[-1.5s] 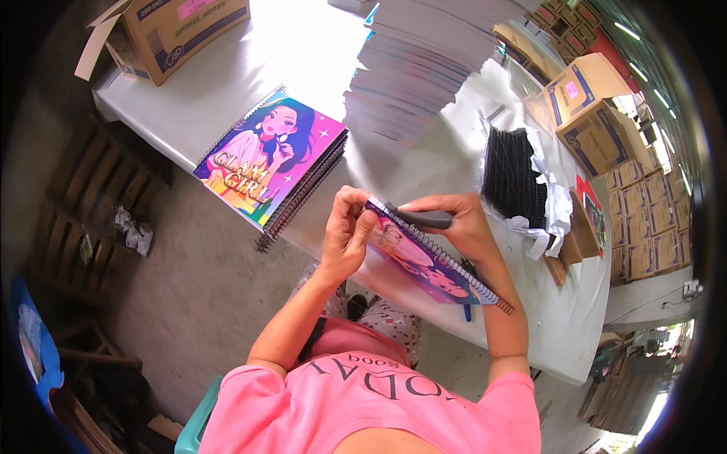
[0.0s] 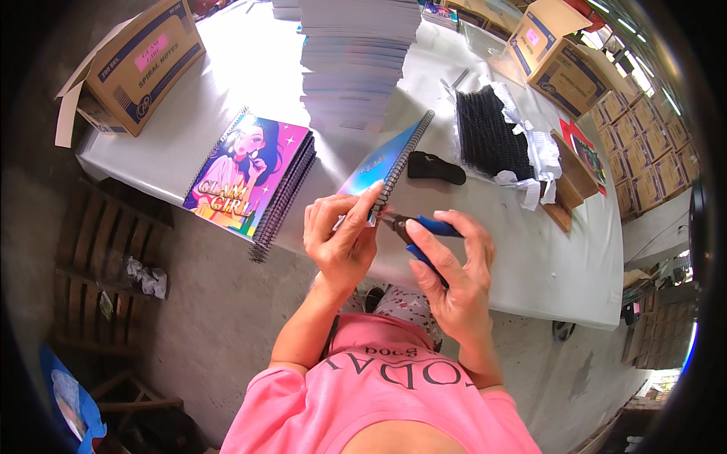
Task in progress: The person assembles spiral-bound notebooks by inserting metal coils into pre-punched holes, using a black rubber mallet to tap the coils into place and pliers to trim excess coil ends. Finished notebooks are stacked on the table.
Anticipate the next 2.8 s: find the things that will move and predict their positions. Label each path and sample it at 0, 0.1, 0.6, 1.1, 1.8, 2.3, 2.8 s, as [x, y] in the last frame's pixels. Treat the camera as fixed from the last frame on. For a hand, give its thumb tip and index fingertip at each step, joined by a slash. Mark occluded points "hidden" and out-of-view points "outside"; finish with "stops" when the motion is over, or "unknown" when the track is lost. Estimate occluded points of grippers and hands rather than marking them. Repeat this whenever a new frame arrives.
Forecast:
colorful Glam Girl spiral notebook: [383, 169] [391, 172] [384, 185] [186, 277] [232, 180] [240, 172] [260, 138]
blue-handled pliers: [418, 233] [412, 236] [423, 258] [462, 255] stops
left hand: [370, 215]/[374, 186] [367, 219]/[375, 185] [340, 202]/[327, 182] [293, 258]/[252, 241] [197, 191]/[199, 184] [182, 198]/[198, 185] [191, 138]/[178, 106]
right hand: [412, 262]/[412, 227] [407, 264]/[405, 228] [418, 272]/[418, 239] [371, 267]/[380, 182] [284, 158]/[311, 118] [310, 112]/[300, 123] [482, 104]/[491, 88]

